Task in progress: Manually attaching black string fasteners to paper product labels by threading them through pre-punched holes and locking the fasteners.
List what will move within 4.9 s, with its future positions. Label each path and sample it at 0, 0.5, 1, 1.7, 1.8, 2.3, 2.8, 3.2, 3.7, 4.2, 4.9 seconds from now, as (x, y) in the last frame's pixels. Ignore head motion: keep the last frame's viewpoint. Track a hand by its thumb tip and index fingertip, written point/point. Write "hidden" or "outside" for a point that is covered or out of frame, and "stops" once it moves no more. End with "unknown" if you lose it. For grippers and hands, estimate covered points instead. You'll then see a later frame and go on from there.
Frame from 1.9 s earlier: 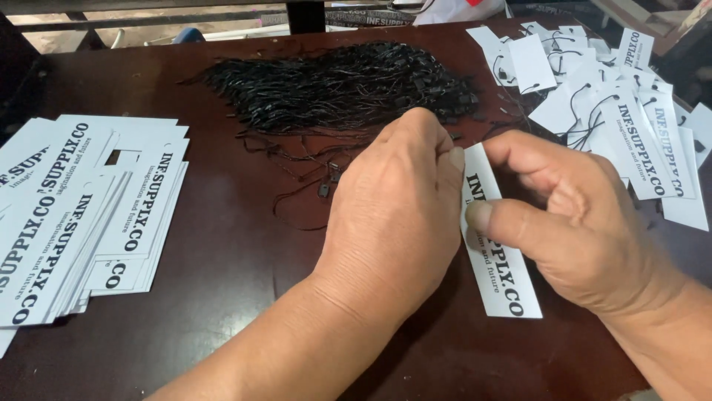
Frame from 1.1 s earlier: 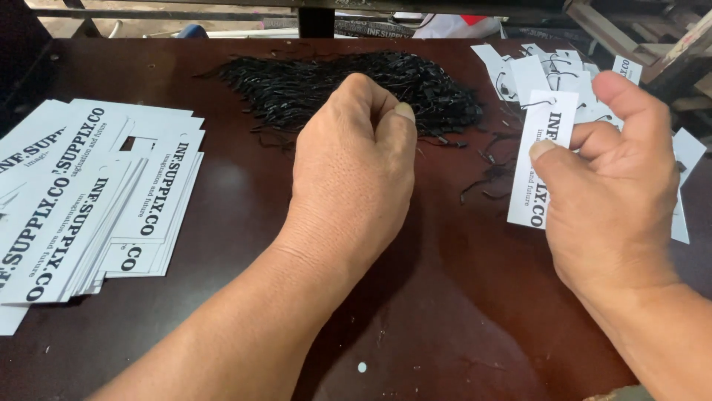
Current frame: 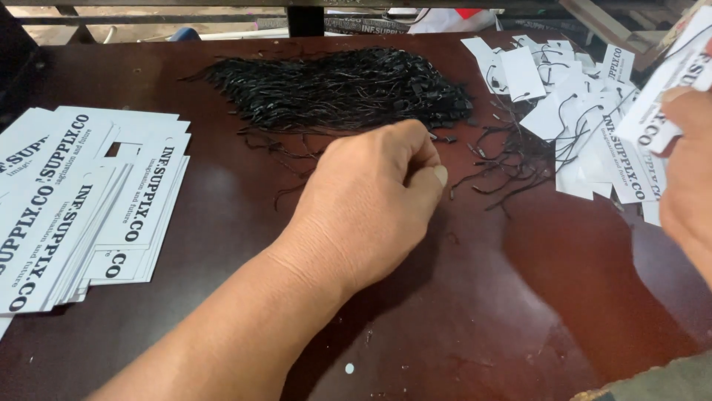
white printed paper label: (671, 89) (642, 108) (610, 130) stops
black string fastener: (684, 47) (641, 81) (605, 109) stops
black string fastener: hidden hidden hidden (405, 136) (408, 136) (425, 131) (413, 131) (402, 132) (385, 132) (488, 142) (533, 165)
left hand: (428, 170)/(423, 189) (289, 86)/(303, 87) (288, 117)/(308, 124) (360, 178)/(323, 178) (347, 167)/(323, 168) (318, 156)/(321, 157) (313, 142)/(321, 144) (334, 122)/(359, 121) (360, 147)/(399, 136) (333, 112)/(340, 125) (332, 110)/(327, 125)
right hand: (695, 84)/(701, 142) (590, 127)/(592, 95) (462, 159)/(443, 146) (439, 130)/(447, 144) (441, 127)/(448, 141) (471, 116)/(465, 131) (460, 131)/(449, 131) (461, 125)/(447, 108) (389, 135)/(394, 140) (496, 118)/(497, 117) (551, 141)/(552, 132)

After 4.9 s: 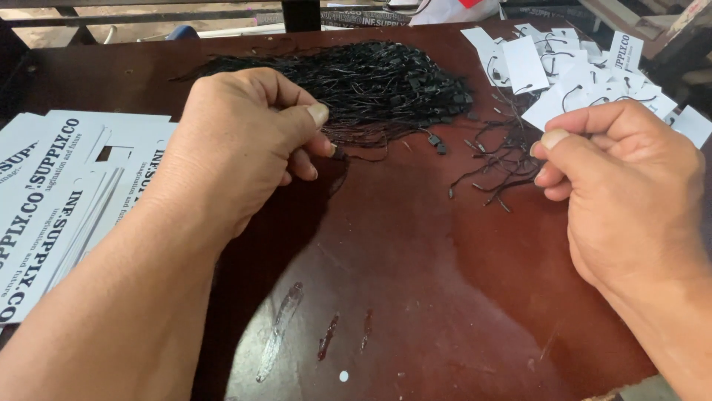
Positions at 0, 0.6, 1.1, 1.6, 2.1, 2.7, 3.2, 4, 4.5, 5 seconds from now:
white printed paper label: (49, 243) (49, 243) (49, 243) (49, 243) (49, 243) (49, 243) (49, 243) (57, 227) (61, 217) outside
black string fastener: (534, 162) (454, 183) (406, 164) (405, 168) (411, 169) (399, 173) (405, 195) (414, 201) (416, 203) (415, 207)
left hand: (322, 110)/(317, 126) (458, 154)/(436, 159) (405, 146)/(393, 161) (405, 135)/(405, 148) (412, 137)/(402, 158) (398, 147)/(402, 138) (371, 136)/(382, 135) (67, 136)/(49, 150) (78, 216)/(19, 224) (31, 186)/(14, 194)
right hand: (553, 136)/(554, 128) (459, 163)/(449, 135) (411, 153)/(407, 145) (395, 182)/(398, 179) (415, 170)/(413, 179) (393, 181)/(400, 187) (410, 172)/(408, 189) (415, 173)/(416, 189) (416, 172)/(415, 193) (416, 177)/(415, 196)

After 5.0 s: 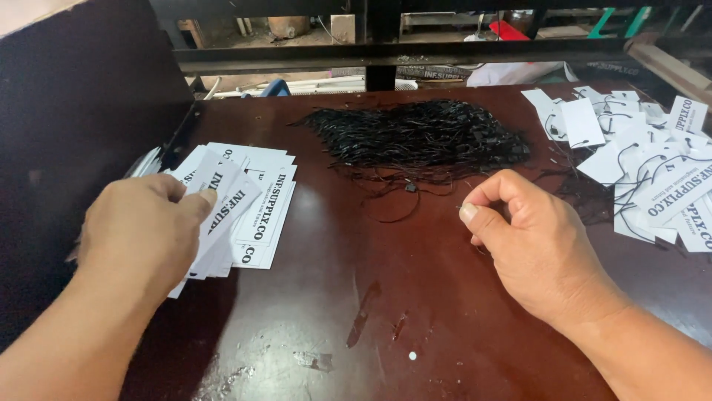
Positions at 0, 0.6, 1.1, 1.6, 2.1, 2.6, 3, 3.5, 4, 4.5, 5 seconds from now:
white printed paper label: (191, 206) (219, 191) (432, 230) (477, 201) (464, 224) (476, 247) (504, 253) (513, 245) (526, 202) (681, 185) (683, 199)
black string fastener: (472, 236) (465, 237) (480, 215) (490, 202) (472, 199) hidden hidden hidden (498, 165) (609, 150) (613, 175)
left hand: (206, 195)/(190, 200) (222, 167)/(229, 180) (419, 227)/(447, 203) (476, 204)/(507, 195) (471, 209)/(497, 205) (468, 189)/(474, 204) (467, 188)/(465, 201) (465, 189)/(452, 194) (434, 152)/(427, 168) (433, 157)/(429, 178) (443, 174)/(438, 192)
right hand: (474, 211)/(472, 227) (472, 211)/(472, 226) (485, 198)/(485, 205) (505, 185)/(505, 197) (498, 184)/(499, 194) (482, 189)/(481, 200) (484, 201)/(470, 200) (506, 187)/(472, 205) (539, 171)/(538, 163) (684, 170)/(709, 138) unknown

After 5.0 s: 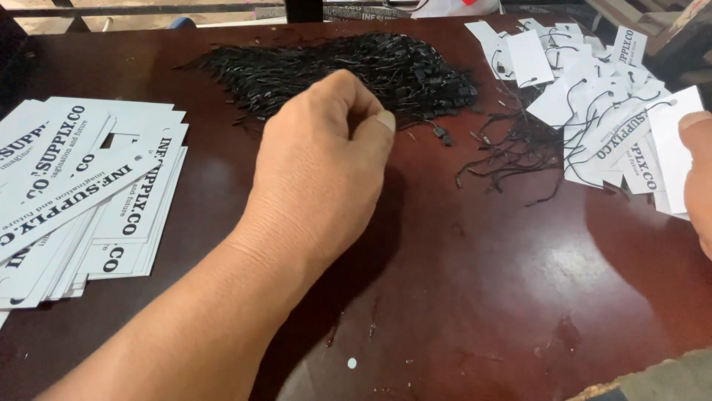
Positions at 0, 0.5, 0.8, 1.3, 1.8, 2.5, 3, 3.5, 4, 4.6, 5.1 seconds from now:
white printed paper label: (638, 133) (641, 150) (643, 161) stops
black string fastener: (598, 104) (600, 139) stops
black string fastener: hidden hidden (434, 130) (434, 130) (430, 126) (436, 141) (437, 140) (437, 140) (420, 144) (489, 144) (523, 119)
left hand: (378, 117)/(375, 142) (361, 123)/(361, 143) (354, 134)/(366, 143) (357, 139)/(372, 150) (365, 142)/(373, 157) (368, 141)/(379, 157) (374, 143)/(383, 157) (373, 146)/(382, 163) (400, 154)/(409, 145) (370, 140)/(385, 122) (375, 138)/(387, 118)

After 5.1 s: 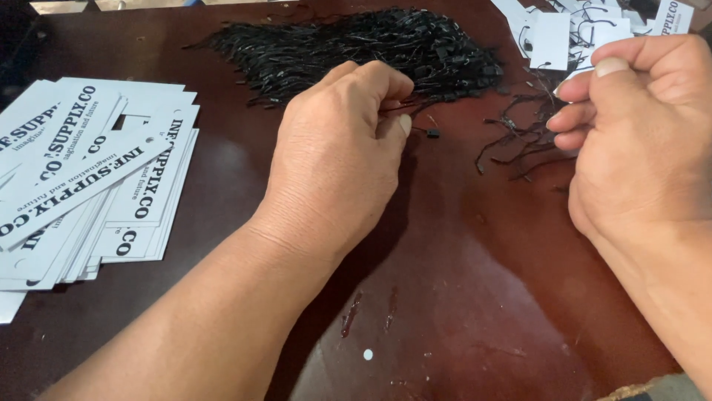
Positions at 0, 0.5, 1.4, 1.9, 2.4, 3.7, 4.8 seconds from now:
black string fastener: (553, 100) (551, 101) (452, 147) (447, 135) (447, 127) (444, 135) (449, 157)
left hand: (395, 119)/(408, 98) (354, 96)/(356, 105) (415, 145)/(425, 142) (441, 141)/(425, 142) (398, 127)/(424, 125) (432, 144)/(455, 117) (143, 127)/(104, 106)
right hand: (614, 68)/(608, 56) (601, 76)/(600, 57) (445, 154)/(450, 151) (455, 149)/(467, 148) (485, 125)/(487, 143) (455, 148)/(462, 151) (472, 134)/(474, 137)

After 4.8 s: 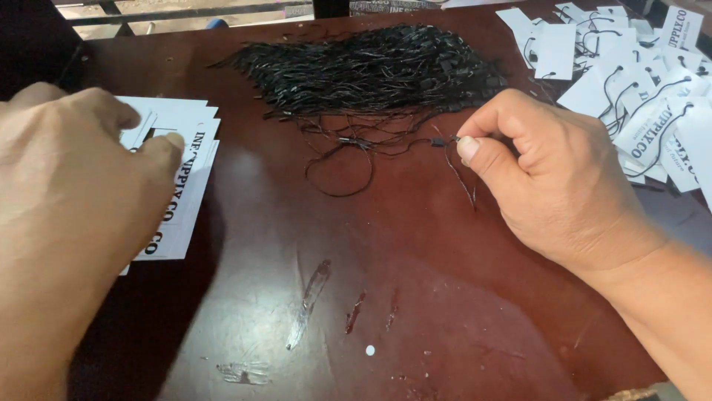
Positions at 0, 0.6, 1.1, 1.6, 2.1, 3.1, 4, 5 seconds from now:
white printed paper label: hidden (121, 173) (379, 136) (430, 196) (432, 199) (434, 191) (481, 242) (476, 214)
black string fastener: (454, 165) (457, 162) (451, 139) (458, 140) (466, 170) (463, 161) (451, 135) hidden
left hand: (171, 139)/(137, 121) (143, 130)/(135, 147) (357, 124)/(388, 109) (437, 162)/(462, 138) (442, 178)/(467, 150) (444, 174)/(473, 148) (435, 164)/(440, 182) (415, 155)/(409, 167)
right hand: (473, 143)/(476, 146) (472, 143)/(473, 148) (469, 134)/(475, 154) (472, 132)/(478, 143) (481, 131)/(481, 148) (476, 137)/(486, 155) (459, 153)/(466, 167) (458, 194)/(438, 164)

